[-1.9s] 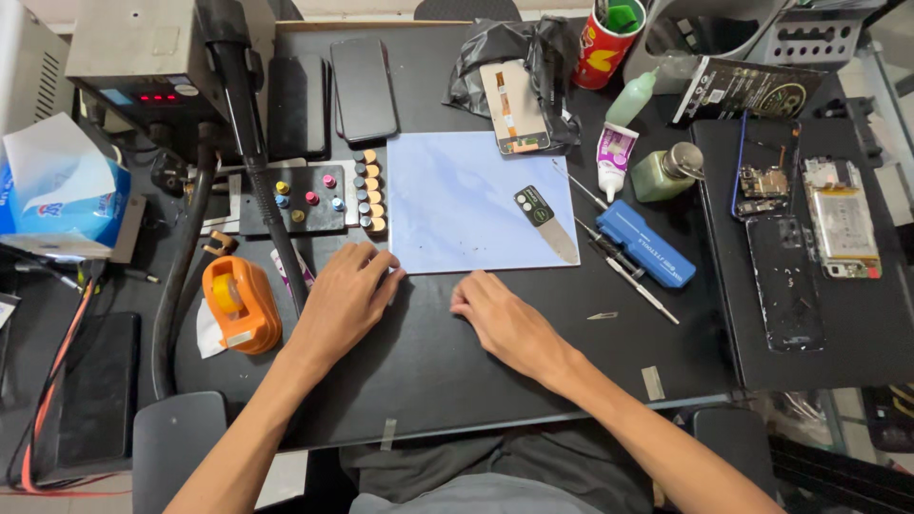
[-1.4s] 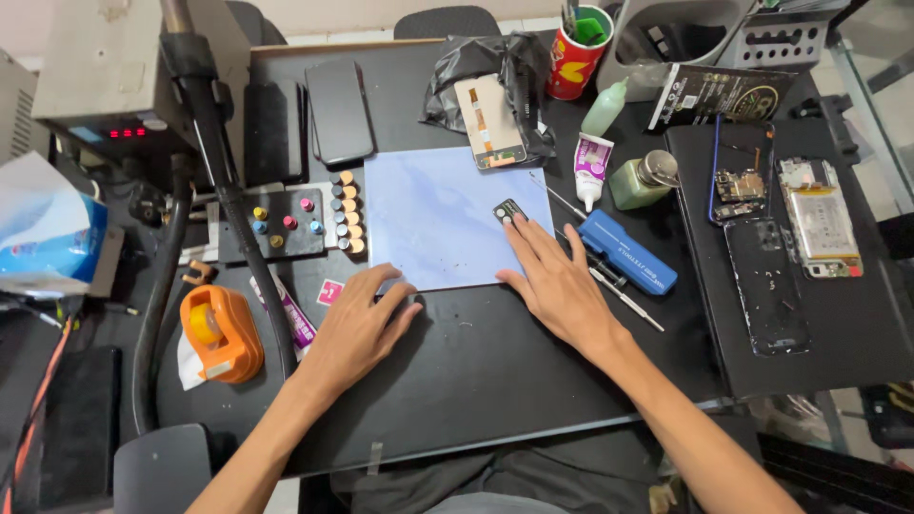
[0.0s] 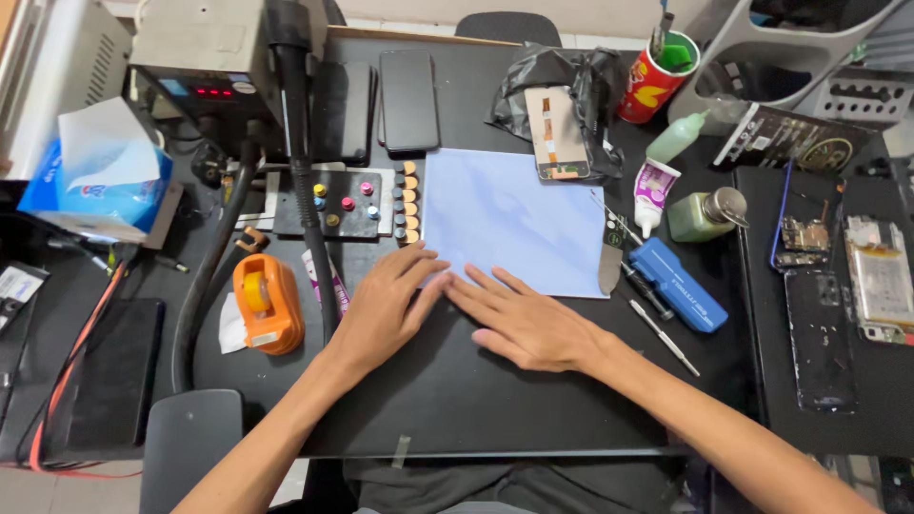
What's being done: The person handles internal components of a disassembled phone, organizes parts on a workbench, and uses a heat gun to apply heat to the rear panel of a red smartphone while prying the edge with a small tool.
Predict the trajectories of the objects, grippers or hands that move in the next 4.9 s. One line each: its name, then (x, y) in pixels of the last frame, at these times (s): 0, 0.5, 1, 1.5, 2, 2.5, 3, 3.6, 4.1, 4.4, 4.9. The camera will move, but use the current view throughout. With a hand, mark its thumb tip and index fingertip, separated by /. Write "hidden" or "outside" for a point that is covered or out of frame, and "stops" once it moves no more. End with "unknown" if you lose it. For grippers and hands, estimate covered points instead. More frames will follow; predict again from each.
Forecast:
left hand: (440, 282)/(442, 262) (367, 229)/(382, 229) (353, 221)/(374, 228) (332, 215)/(361, 226) (345, 218)/(371, 227) (352, 221)/(372, 230) (314, 210)/(338, 225) (318, 211)/(342, 228) (307, 212)/(328, 225) (307, 213)/(333, 227) (330, 217)/(350, 232)
right hand: (479, 332)/(456, 279) (454, 230)/(452, 177) (419, 311)/(416, 262) (439, 307)/(425, 274) (423, 309)/(421, 271) (408, 323)/(407, 274) (414, 280)/(421, 262) (403, 277)/(413, 263) (377, 262)/(361, 248) (381, 316)/(366, 254) (401, 370)/(390, 294)

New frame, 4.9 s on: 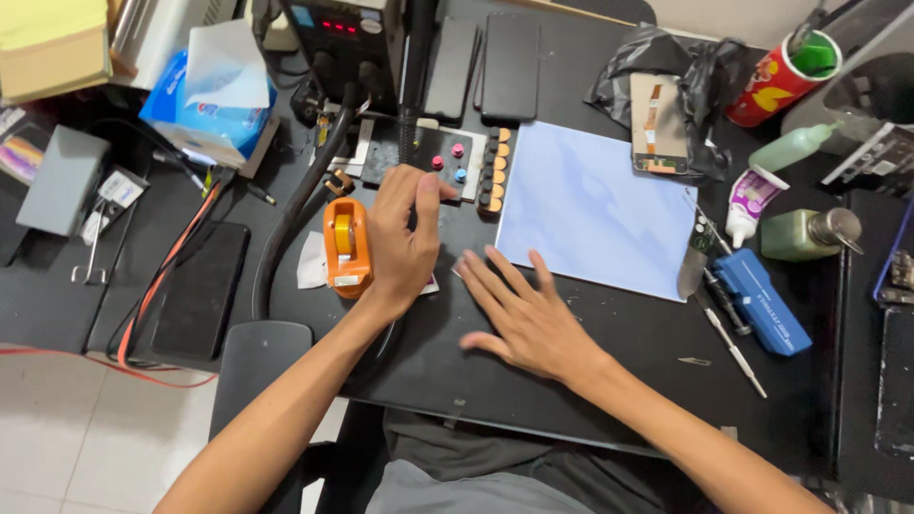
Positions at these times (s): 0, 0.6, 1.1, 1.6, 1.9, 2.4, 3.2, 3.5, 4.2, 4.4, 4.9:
small pink square sticker: (457, 234) (466, 218) stops
left hand: (432, 178)/(444, 197) (428, 180)/(441, 199) (452, 195)/(460, 212) (484, 220)/(483, 230) (485, 228)/(484, 236) (489, 232)/(488, 240) (502, 252)/(498, 255) (499, 243)/(496, 251) (498, 235)/(497, 247) (505, 239)/(503, 249) (543, 284)/(540, 294)
right hand: (462, 344)/(465, 266) (474, 386)/(472, 307) (562, 361)/(589, 286) (549, 355)/(583, 287) (538, 346)/(555, 280) (593, 351)/(642, 294) (540, 369)/(592, 299) (501, 407)/(516, 322) (536, 354)/(550, 344) (536, 353)/(549, 340) (618, 353)/(619, 346)

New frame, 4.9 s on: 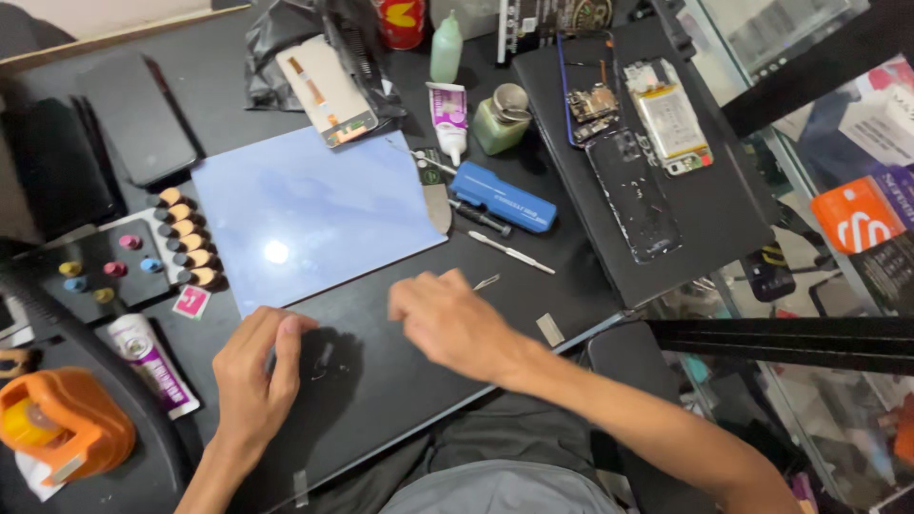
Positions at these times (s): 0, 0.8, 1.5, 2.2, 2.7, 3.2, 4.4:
left hand: (291, 314)/(304, 321) (358, 333)/(356, 328) (616, 213)/(622, 200) (498, 193)/(498, 181) (290, 313)/(326, 310) (189, 401)/(250, 334) (202, 372)/(260, 332)
right hand: (409, 322)/(403, 318) (447, 316)/(455, 307) (469, 320)/(471, 303) (518, 264)/(503, 248) (402, 366)/(424, 281) (334, 395)/(322, 318) (387, 394)/(333, 378)

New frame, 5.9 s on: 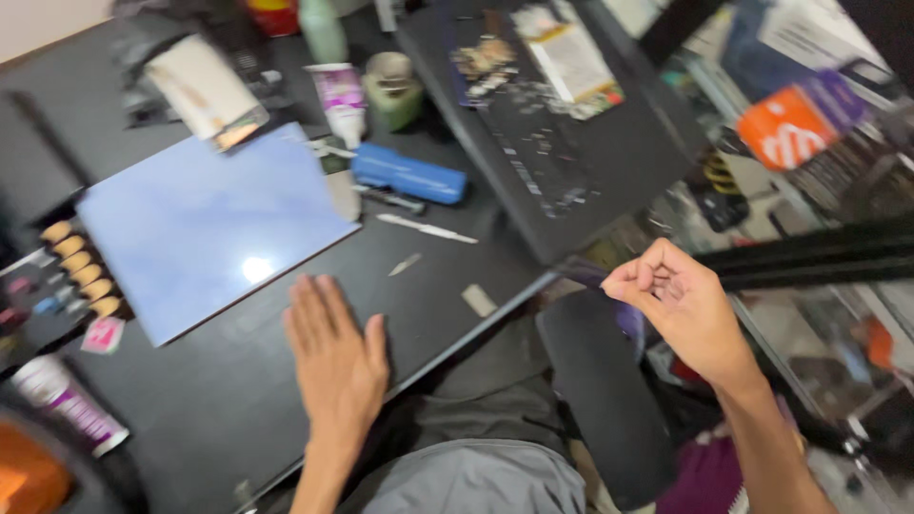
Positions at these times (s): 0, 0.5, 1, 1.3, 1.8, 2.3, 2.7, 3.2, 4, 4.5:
left hand: (378, 317)/(321, 280) (398, 307)/(344, 263) (420, 310)/(383, 261) (504, 323)/(501, 270) (436, 306)/(450, 284) (287, 316)/(323, 287) (299, 312)/(333, 290) (520, 321)/(527, 302) (694, 305)/(716, 307) (664, 280)/(663, 309)
right hand: (617, 290)/(643, 286) (688, 326)/(690, 318) (686, 332)/(684, 323) (679, 328)/(685, 324) (528, 315)/(525, 285) (400, 388)/(382, 330) (406, 369)/(393, 336) (682, 329)/(677, 321) (733, 332)/(728, 281) (698, 292)/(690, 297)

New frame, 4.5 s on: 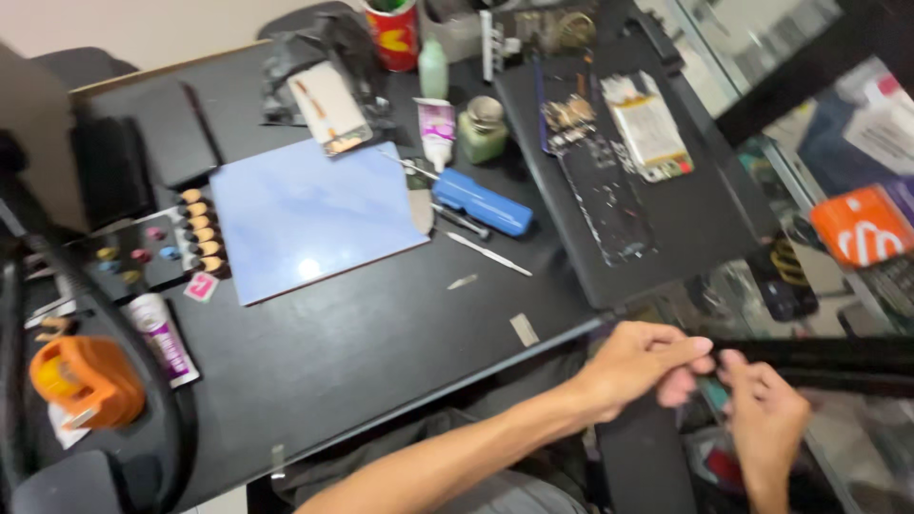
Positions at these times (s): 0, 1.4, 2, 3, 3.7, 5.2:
black smartphone: (174, 133) (178, 110) (224, 101) (251, 114) stops
red Oppo smartphone: hidden hidden (159, 122) (160, 115) (250, 175) (339, 355)
left hand: (709, 343)/(703, 374) (335, 288)/(328, 307) (339, 278)/(331, 295) (352, 289)/(353, 296) (329, 277)/(334, 289) (315, 317)/(354, 284)
right hand: (744, 376)/(734, 380) (187, 158)/(228, 107) (231, 126)/(257, 114) (167, 155)/(202, 102) (308, 188)/(298, 182) (387, 365)/(385, 391)

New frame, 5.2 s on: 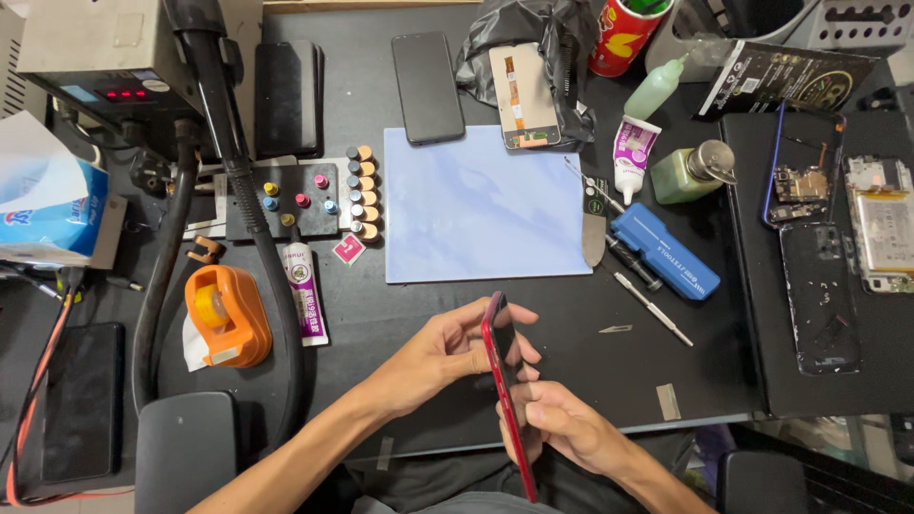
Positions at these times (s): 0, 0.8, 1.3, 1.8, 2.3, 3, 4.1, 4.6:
red Oppo smartphone: (508, 395) (515, 326) (466, 339) (465, 348) (462, 337) (456, 307) stops
left hand: (501, 352)/(532, 318) (485, 312)/(508, 297) (420, 275)/(530, 302) (429, 279)/(502, 310) (443, 310)/(451, 276) (379, 261)/(382, 255) (445, 346)/(444, 299) (459, 339)/(463, 328)
right hand: (534, 408)/(511, 427) (518, 364)/(520, 348) (515, 387)/(516, 358) (579, 289)/(600, 252) (476, 342)/(498, 279) (480, 340)/(450, 261) (460, 324)/(456, 320) (478, 330)/(472, 334)

